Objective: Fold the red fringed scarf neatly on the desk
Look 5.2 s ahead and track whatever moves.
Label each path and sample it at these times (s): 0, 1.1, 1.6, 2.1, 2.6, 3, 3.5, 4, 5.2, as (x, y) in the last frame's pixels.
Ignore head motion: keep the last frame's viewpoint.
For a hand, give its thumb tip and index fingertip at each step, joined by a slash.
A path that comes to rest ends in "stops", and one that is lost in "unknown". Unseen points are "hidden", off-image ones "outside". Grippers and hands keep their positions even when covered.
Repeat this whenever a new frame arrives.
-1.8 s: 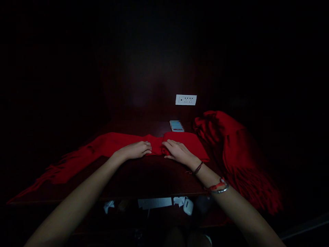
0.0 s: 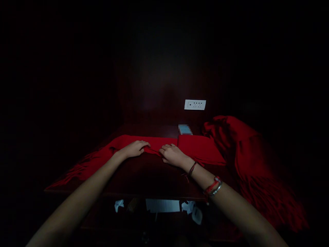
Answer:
red fringed scarf: (153, 143) (153, 144) (154, 143) (152, 144) (147, 145) (146, 143) (150, 137) (151, 152) (153, 150)
left hand: (144, 149)/(151, 147) (147, 148)/(146, 149) (146, 147)/(146, 148) (142, 150)/(142, 150) (140, 151)/(140, 149) (105, 144)/(108, 140) (100, 116)/(105, 114) (138, 152)/(141, 143) (137, 156)/(143, 149)
right hand: (165, 158)/(162, 152) (168, 150)/(163, 149) (169, 148)/(170, 150) (170, 149)/(170, 150) (154, 150)/(153, 150) (157, 146)/(157, 148) (167, 137)/(166, 137) (159, 158)/(156, 159) (167, 164)/(161, 153)

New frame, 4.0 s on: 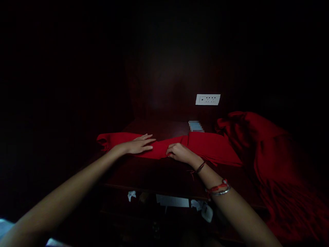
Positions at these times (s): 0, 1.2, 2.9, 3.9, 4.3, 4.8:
red fringed scarf: (160, 149) (163, 146) hidden (169, 148) (167, 148) (168, 152)
left hand: (148, 149)/(151, 139) (147, 152)/(153, 145) (179, 146)/(178, 139) (167, 140)/(165, 136) (167, 140)/(164, 135) (174, 143)/(177, 138)
right hand: (169, 155)/(166, 156) (177, 161)/(171, 150) unknown

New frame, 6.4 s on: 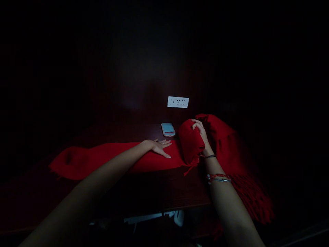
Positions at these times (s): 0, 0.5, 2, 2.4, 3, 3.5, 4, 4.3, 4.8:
red fringed scarf: (144, 158) (137, 157) (133, 157) (134, 155) (134, 155) (138, 155) stops
left hand: (170, 159)/(172, 144) (131, 149)/(134, 140) (77, 152)/(86, 150) (89, 139)/(86, 130) (81, 165)/(87, 154) (78, 143)/(81, 140) (69, 130)/(76, 125) (86, 155)/(88, 146) (105, 157)/(106, 148)
right hand: (193, 129)/(193, 131) (158, 152)/(154, 146) (129, 161)/(129, 152) (130, 160)/(130, 150) unknown

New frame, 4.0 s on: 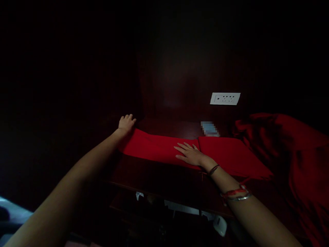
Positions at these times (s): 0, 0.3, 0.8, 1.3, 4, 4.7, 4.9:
red fringed scarf: (182, 151) (182, 152) (182, 151) (181, 151) (192, 153) (182, 152) (183, 151)
left hand: (132, 124)/(135, 120) (142, 143)/(142, 137) (154, 147)/(154, 140) (159, 146)/(157, 139) (165, 136)/(163, 133) (173, 141)/(167, 133) (174, 141)/(169, 133)

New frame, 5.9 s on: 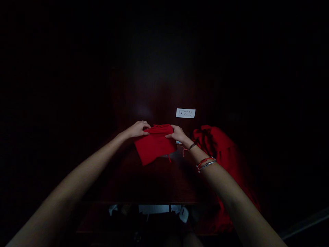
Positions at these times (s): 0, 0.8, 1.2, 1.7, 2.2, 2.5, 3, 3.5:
red fringed scarf: (156, 143) (144, 159) (151, 159) (149, 161) (145, 163) (145, 163) (144, 160) (145, 160)
left hand: (149, 133)/(152, 130) (131, 152)/(132, 147) (136, 157)/(137, 148) (144, 159)/(144, 151) (146, 156)/(146, 149) (145, 157)/(145, 150) (148, 177)/(154, 168) (149, 171)/(150, 171)
right hand: (166, 137)/(166, 130) (142, 161)/(146, 154) (179, 149)/(178, 147) (174, 162)/(173, 154) (166, 162)/(164, 153) (173, 177)/(168, 167) (172, 168)/(166, 166) (171, 167)/(166, 164)

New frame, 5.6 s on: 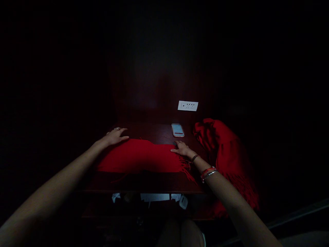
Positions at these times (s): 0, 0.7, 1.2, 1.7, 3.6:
red fringed scarf: (144, 156) (148, 155) (144, 146) (143, 154) (148, 150)
left hand: (129, 138)/(127, 129) (122, 157)/(109, 143) (108, 147)/(119, 140) (96, 165)/(109, 149) (105, 146)/(97, 147)
right hand: (171, 151)/(173, 142) (175, 150)/(176, 141) (189, 145)/(188, 144) (182, 150)/(182, 141) (196, 140)/(197, 137)

